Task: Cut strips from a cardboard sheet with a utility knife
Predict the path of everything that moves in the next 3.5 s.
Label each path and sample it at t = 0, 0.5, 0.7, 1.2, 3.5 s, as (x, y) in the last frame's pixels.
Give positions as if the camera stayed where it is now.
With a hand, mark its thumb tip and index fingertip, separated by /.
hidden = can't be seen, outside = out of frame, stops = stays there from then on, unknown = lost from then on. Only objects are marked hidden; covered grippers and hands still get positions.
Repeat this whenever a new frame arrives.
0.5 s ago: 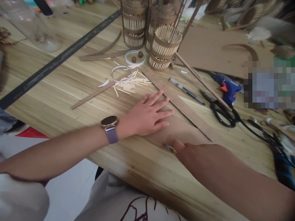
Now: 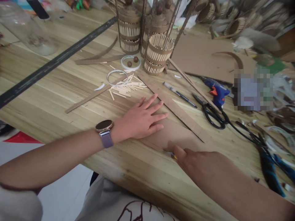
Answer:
rectangular brown cardboard sheet: (171, 135) (172, 138) (171, 134) (169, 128) (178, 143)
yellow and black utility knife: (175, 157) (205, 168) (175, 154) (162, 146) hidden
left hand: (163, 127)/(167, 114) (163, 127)/(168, 114) (163, 126)/(167, 112) (163, 126)/(166, 111) (161, 119)/(165, 107)
right hand: (183, 157)/(173, 155) (196, 166)/(184, 157) (172, 153)/(168, 150) (162, 147)/(161, 146) unknown

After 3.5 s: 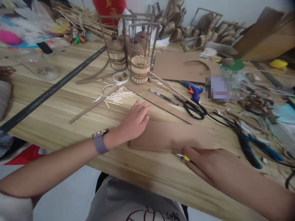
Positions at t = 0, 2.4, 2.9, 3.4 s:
rectangular brown cardboard sheet: (166, 136) (172, 134) (170, 135) (169, 137)
left hand: (149, 117)/(152, 108) (159, 130)/(163, 121) stops

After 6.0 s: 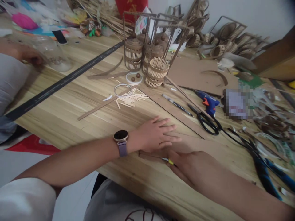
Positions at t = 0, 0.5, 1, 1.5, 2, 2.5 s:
rectangular brown cardboard sheet: (184, 146) (182, 144) (180, 152) (182, 160) (164, 139) (152, 156)
yellow and black utility knife: (172, 163) (161, 160) (205, 173) (206, 182) (224, 195) (210, 170)
left hand: (171, 145)/(180, 140) (171, 145)/(180, 141) (171, 147)/(179, 138) (174, 150)/(169, 146) (160, 145)/(160, 134) (158, 190)/(149, 196)
right hand: (172, 163)/(172, 164) (171, 158)/(165, 156) (199, 173)/(192, 165) (201, 179)/(194, 171) (197, 166)/(197, 166) (185, 156)/(188, 153)

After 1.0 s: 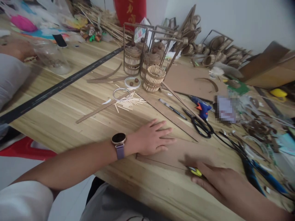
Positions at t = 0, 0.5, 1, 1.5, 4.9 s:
rectangular brown cardboard sheet: (175, 155) (178, 162) (161, 141) (149, 159) (149, 158)
yellow and black utility knife: (199, 174) (201, 185) (221, 201) (207, 175) (174, 151)
left hand: (168, 149)/(175, 141) (170, 152)/(165, 149) (157, 148)/(157, 137) (155, 192)/(146, 198) (169, 133)/(170, 118)
right hand: (193, 174)/(187, 167) (195, 180)/(188, 173) (191, 167)/(192, 168) (180, 158)/(183, 156) (177, 151)/(176, 153)

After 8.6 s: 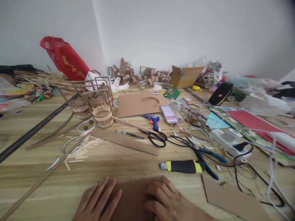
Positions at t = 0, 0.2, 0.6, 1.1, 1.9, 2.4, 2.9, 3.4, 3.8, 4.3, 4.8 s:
rectangular brown cardboard sheet: (131, 200) (131, 203) (132, 200) (131, 202) (132, 203) (131, 202) (129, 204) (128, 203) (121, 189) (122, 186) (120, 186)
yellow and black utility knife: (183, 166) (183, 166) (178, 163) (184, 190) (187, 206) (191, 213) (198, 213) outside (190, 197) (185, 194) (180, 194)
left hand: (114, 218)/(122, 190) outside/(123, 191) outside/(122, 192) outside/(122, 191) outside/(122, 191) outside/(122, 191) outside/(130, 198) outside/(148, 189) (138, 217)/(141, 178) (130, 216)/(146, 195) (131, 200)/(145, 189)
right hand: (152, 212)/(144, 207) (163, 203)/(156, 188) (186, 168)/(178, 159) (184, 193)/(183, 198) (184, 200)/(188, 216) (188, 206)/outside (196, 204)/(189, 205) (200, 214)/(193, 211) (192, 205)/(179, 182) (189, 200)/(175, 183) (185, 204)/(173, 185)

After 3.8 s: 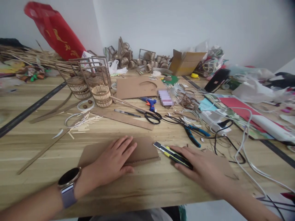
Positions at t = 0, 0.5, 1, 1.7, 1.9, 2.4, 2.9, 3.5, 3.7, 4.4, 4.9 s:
rectangular brown cardboard sheet: (121, 153) (121, 151) (120, 151) (118, 157) (119, 157) (118, 166) (118, 166) (118, 167) (119, 166) (123, 153) (123, 154)
yellow and black utility knife: (176, 157) (172, 156) (168, 156) (168, 147) (169, 148) (170, 150) (168, 152) (161, 168) (162, 168) (158, 140) (155, 139)
left hand: (134, 171)/(137, 146) (128, 171)/(141, 157) (129, 161)/(140, 154) (133, 163)/(144, 153) (133, 163)/(145, 154) (138, 166)/(147, 155) (136, 165)/(146, 154) (137, 168)/(142, 148) (134, 172)/(139, 144) (143, 149)/(140, 127) (141, 154)/(147, 131)
right hand: (177, 162)/(169, 149) (175, 160)/(166, 149) (172, 162)/(164, 151) (172, 153)/(167, 144) (172, 156)/(167, 145) (173, 155)/(167, 146) (172, 159)/(167, 148) (165, 177)/(160, 160) (165, 177)/(160, 161) (161, 144)/(156, 136) (159, 144)/(154, 137)

